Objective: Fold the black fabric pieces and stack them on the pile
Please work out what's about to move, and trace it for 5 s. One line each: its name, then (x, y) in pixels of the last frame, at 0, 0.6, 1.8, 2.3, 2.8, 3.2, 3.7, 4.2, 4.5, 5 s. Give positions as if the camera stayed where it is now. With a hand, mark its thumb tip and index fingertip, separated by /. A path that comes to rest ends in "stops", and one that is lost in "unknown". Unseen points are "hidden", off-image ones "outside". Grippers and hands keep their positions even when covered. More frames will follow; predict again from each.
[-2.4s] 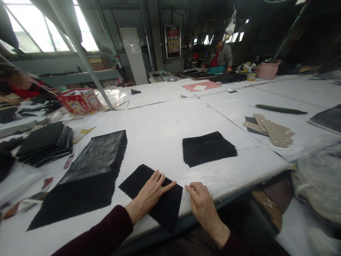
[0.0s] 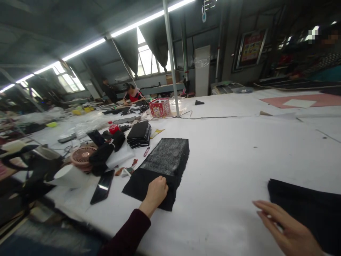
black fabric piece: (149, 186) (150, 189) (144, 186) (161, 195) (184, 207) (211, 222) (231, 247) outside stops
left hand: (164, 184)/(166, 187) (153, 176)/(155, 178) (166, 182)/(165, 181) unknown

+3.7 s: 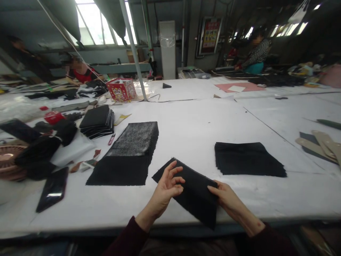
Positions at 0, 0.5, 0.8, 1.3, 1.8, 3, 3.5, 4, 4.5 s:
left hand: (183, 189)/(176, 162) (187, 193)/(177, 163) (188, 195)/(180, 166) (189, 197)/(181, 167) (183, 194)/(174, 163) (189, 204)/(181, 176) (188, 206)/(180, 178) (190, 209)/(183, 182) (190, 212)/(188, 187)
right hand: (206, 186)/(204, 185) (210, 189)/(210, 189) (211, 188)/(212, 186) (210, 188)/(212, 186) (211, 188)/(212, 185) (195, 206)/(191, 210) (195, 206)/(193, 213) (195, 208)/(193, 215) (196, 209)/(193, 216)

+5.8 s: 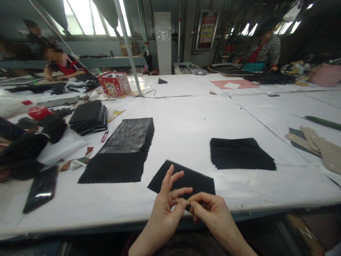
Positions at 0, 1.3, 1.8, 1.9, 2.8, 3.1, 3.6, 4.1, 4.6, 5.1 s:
left hand: (185, 199)/(171, 169) (185, 200)/(168, 172) (183, 211)/(177, 192) (183, 213)/(181, 198) (184, 216)/(189, 216) (184, 213)/(189, 212) (181, 211)/(188, 209) (181, 210)/(187, 203) (171, 189)/(177, 179) (169, 165)/(171, 160)
right hand: (189, 202)/(187, 208) (191, 200)/(190, 209) (193, 200)/(190, 207) (193, 201)/(191, 208) (195, 197)/(193, 207) (193, 201)/(192, 199) (192, 201)/(192, 205) (192, 202)/(191, 207) (198, 204)/(192, 198) (181, 166)/(180, 165)

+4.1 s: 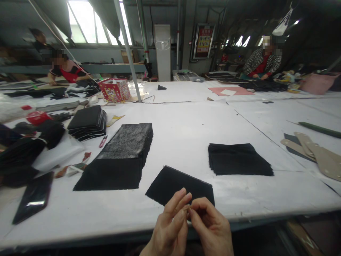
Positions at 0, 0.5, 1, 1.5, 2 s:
black fabric piece: (181, 189) (182, 194) (175, 196) (176, 194) (173, 193)
left hand: (179, 218)/(184, 210) (169, 196)/(175, 186) (167, 171)/(169, 166) (167, 170)/(170, 165) (162, 168)/(168, 166)
right hand: (190, 210)/(190, 215) (197, 212)/(190, 205) (180, 172)/(178, 171) (177, 172)/(174, 170) (177, 174)/(170, 170)

